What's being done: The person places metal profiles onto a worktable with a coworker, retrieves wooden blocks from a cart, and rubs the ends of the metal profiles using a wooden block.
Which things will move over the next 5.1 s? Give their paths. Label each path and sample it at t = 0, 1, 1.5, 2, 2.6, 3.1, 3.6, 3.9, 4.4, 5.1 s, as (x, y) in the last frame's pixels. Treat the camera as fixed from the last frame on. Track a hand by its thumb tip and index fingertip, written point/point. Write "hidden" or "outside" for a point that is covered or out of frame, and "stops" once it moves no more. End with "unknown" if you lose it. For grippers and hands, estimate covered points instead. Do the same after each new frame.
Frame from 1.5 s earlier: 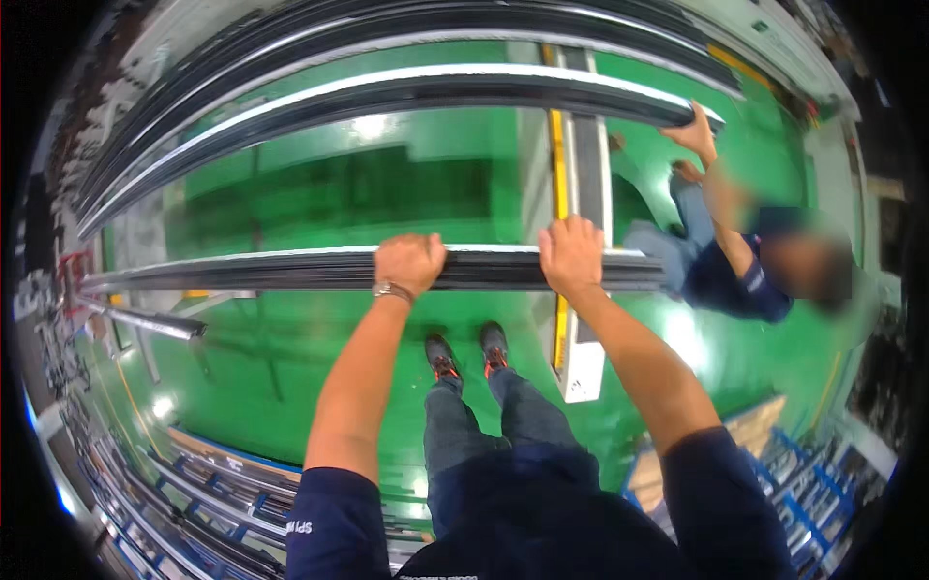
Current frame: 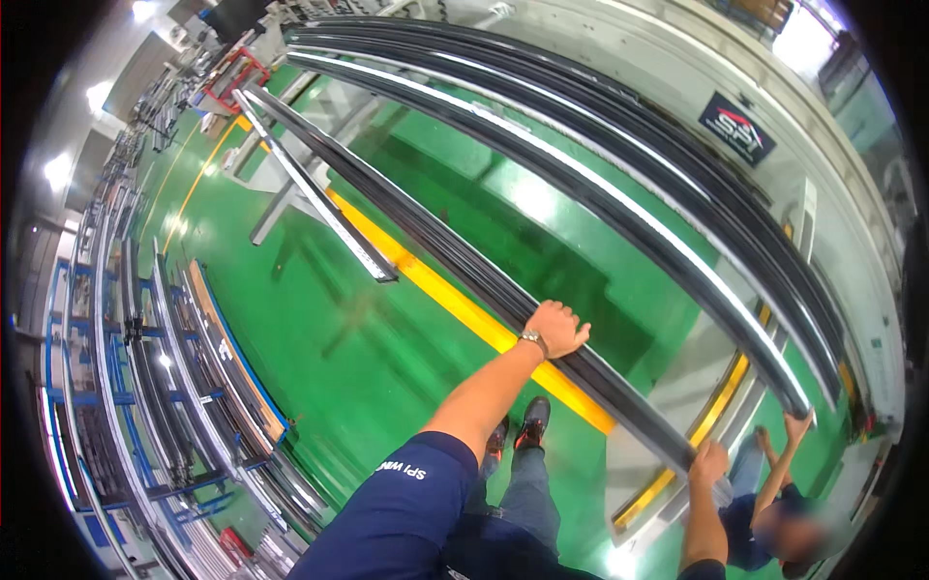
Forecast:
long black metal profile: (472, 268) (383, 153) (366, 140) (364, 141) (364, 143) (382, 126) stops
left hand: (586, 328)/(567, 329) (337, 466)/(345, 465) (285, 430)/(291, 438) (267, 373)/(273, 380) (243, 335)/(249, 341) (231, 330)/(236, 335) (206, 323)/(210, 328) (213, 300)/(217, 306) (192, 257)/(198, 260) (182, 230)/(186, 235)
right hand: (707, 442)/(707, 448) (397, 233)/(406, 220) (351, 183)/(363, 164) (339, 164)/(354, 139) (335, 160)/(349, 137) (277, 173)/(283, 154) (236, 198)/(240, 184) (239, 179)/(243, 168) (224, 124)/(226, 115) (236, 106)/(240, 97)

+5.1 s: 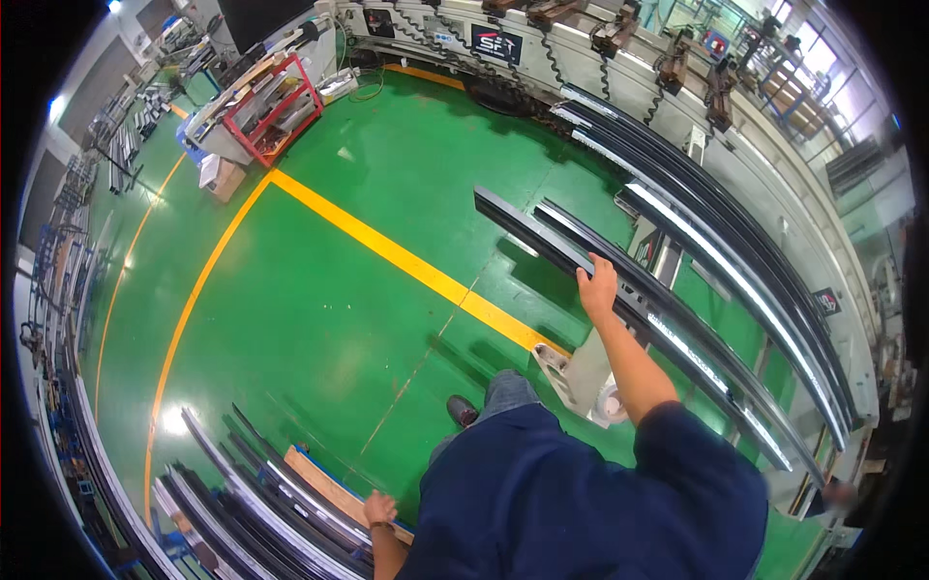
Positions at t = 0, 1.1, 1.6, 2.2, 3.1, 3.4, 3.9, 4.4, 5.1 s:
long black metal profile: (675, 307) (605, 203) (620, 205) (569, 161) stops
left hand: (380, 489)/(383, 490) (368, 358)/(370, 369) (372, 341)/(372, 352) (361, 330)/(366, 338) (273, 242)/(278, 251) (267, 206)/(270, 215) (260, 166)/(263, 172) (244, 105)/(246, 109) (265, 96)/(264, 101)
right hand: (581, 269)/(593, 253) (556, 225)/(561, 212) (553, 227)/(560, 215) (480, 178)/(485, 167) (390, 165)/(393, 170) (373, 133)/(374, 135) (293, 86)/(297, 88) (332, 87)/(331, 93) (314, 97)/(317, 102)

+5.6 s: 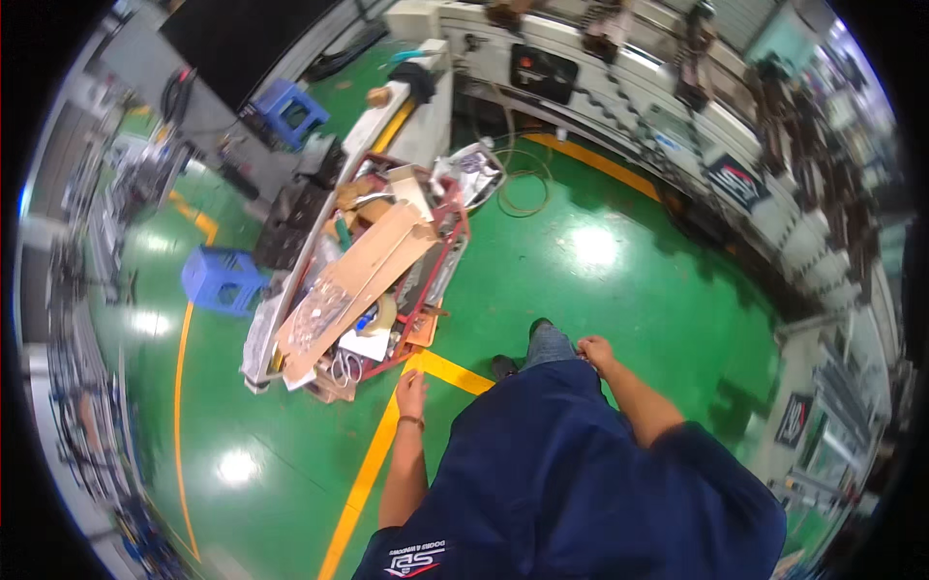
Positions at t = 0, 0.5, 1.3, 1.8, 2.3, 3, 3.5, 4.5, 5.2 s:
long cardboard sheet with plastic bag: (353, 287) (353, 287) (338, 290) (330, 284) stops
small white box: (411, 193) (411, 193) (411, 193) (410, 212) (409, 200) stops
wide dark wooden block: hidden hidden (399, 249) (399, 249) (399, 249) (399, 246) (382, 247) (528, 548) (543, 566)
left hand: (418, 374)/(414, 368) (428, 339)/(430, 340) (404, 333)/(411, 338) (420, 358)/(424, 363) (432, 374)/(437, 380) (438, 377)/(444, 382) (483, 409)/(489, 408) (550, 548)/(539, 532) (560, 573)/(557, 562)
right hand: (574, 338)/(574, 342) (481, 253)/(484, 259) (382, 214)/(393, 219) (388, 192)/(390, 199) (400, 241)/(390, 233) (383, 253)/(382, 233) (378, 232)/(377, 220) (512, 558)/(504, 564) (533, 578)/(513, 570)

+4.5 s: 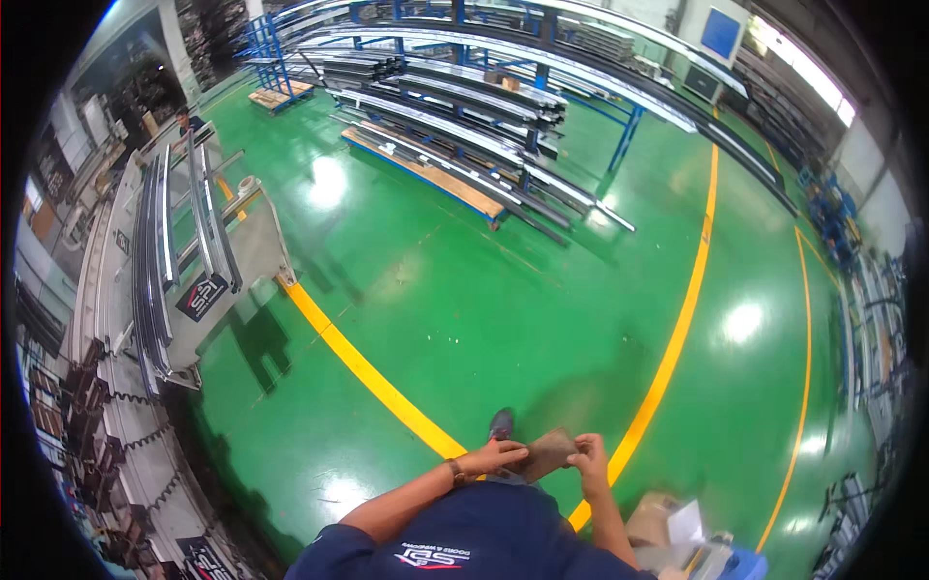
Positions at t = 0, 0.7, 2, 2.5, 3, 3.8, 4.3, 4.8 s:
wide dark wooden block: (547, 454) (534, 402) outside hidden hidden hidden hidden hidden
left hand: (525, 451)/(527, 452) (518, 392)/(516, 402) (503, 513)/(494, 506) (504, 512)/(495, 505) (458, 440)/(452, 441) (414, 372)/(409, 377) (430, 235)/(424, 243) (468, 109)/(463, 107)
right hand: (570, 456)/(579, 440) (553, 405)/(566, 400) outside outside (557, 554)/(555, 555) (560, 371)/(562, 376) (559, 197)/(561, 200) (523, 106)/(533, 100)

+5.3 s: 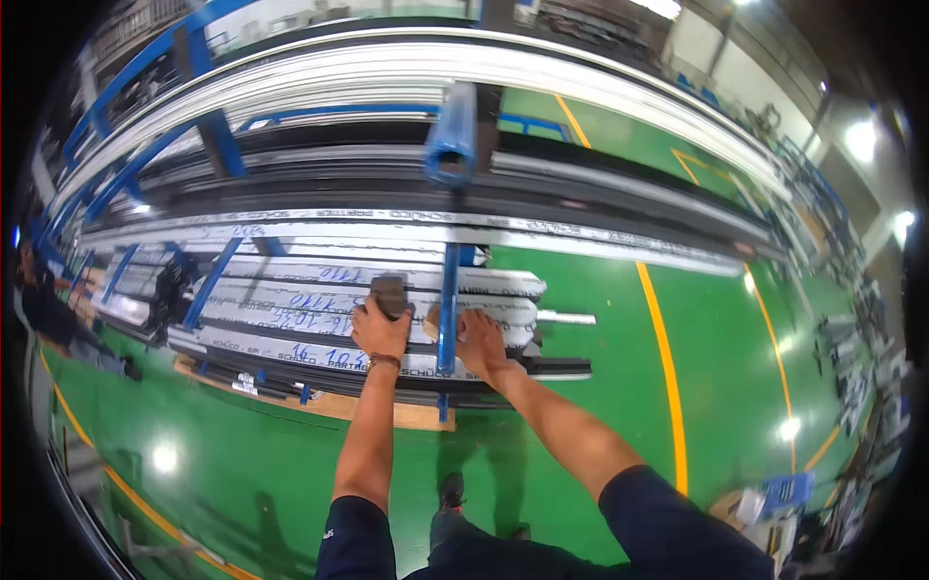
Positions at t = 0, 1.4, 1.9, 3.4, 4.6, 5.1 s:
brown stepped wooden block: (388, 296) outside outside hidden outside outside
small light wooden block: (440, 323) outside outside hidden hidden hidden
left hand: (406, 312)/(374, 298) outside outside outside outside outside
right hand: (450, 337)/(461, 327) outside outside unknown

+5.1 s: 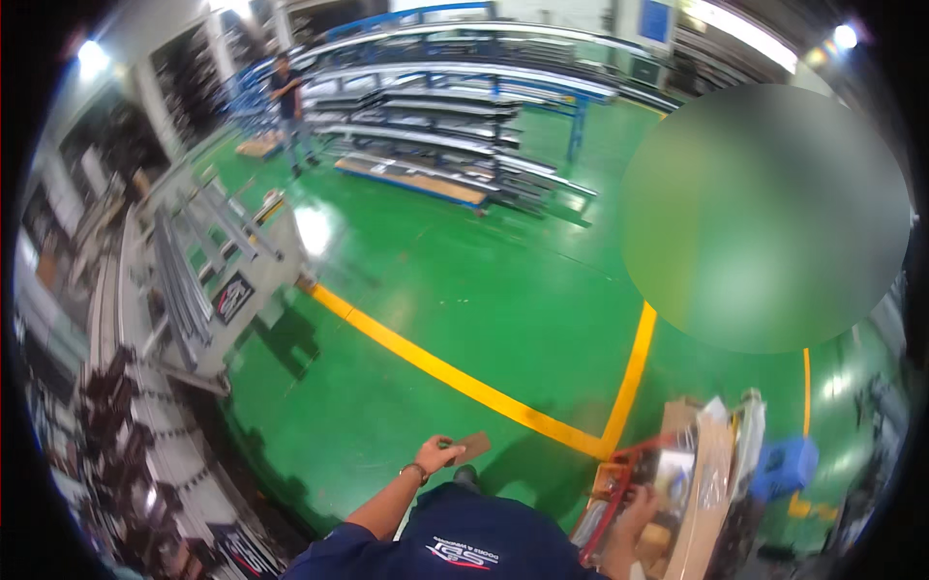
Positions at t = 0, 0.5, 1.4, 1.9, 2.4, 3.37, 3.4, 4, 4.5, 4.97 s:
brown stepped wooden block: (469, 447) (426, 350) (392, 209) (353, 154) (334, 137) (289, 128) (288, 128) (263, 128) (251, 138) (237, 145)
left hand: (465, 445)/(451, 440) (414, 352)/(415, 356) (382, 209)/(384, 216) (342, 152)/(346, 158) (324, 140)/(334, 144) (281, 130)/(289, 132) (280, 130)/(288, 132) (255, 135)/(259, 138) (241, 143)/(245, 147) (222, 151)/(224, 154)
right hand: (642, 487)/(644, 484) (507, 377)/(511, 374) (400, 204)/(402, 207) (364, 148)/(363, 152) (342, 130)/(339, 133) (293, 124)/(291, 127) (292, 124)/(290, 127) (265, 124)/(263, 128) (253, 133)/(253, 137) (238, 140)/(241, 143)

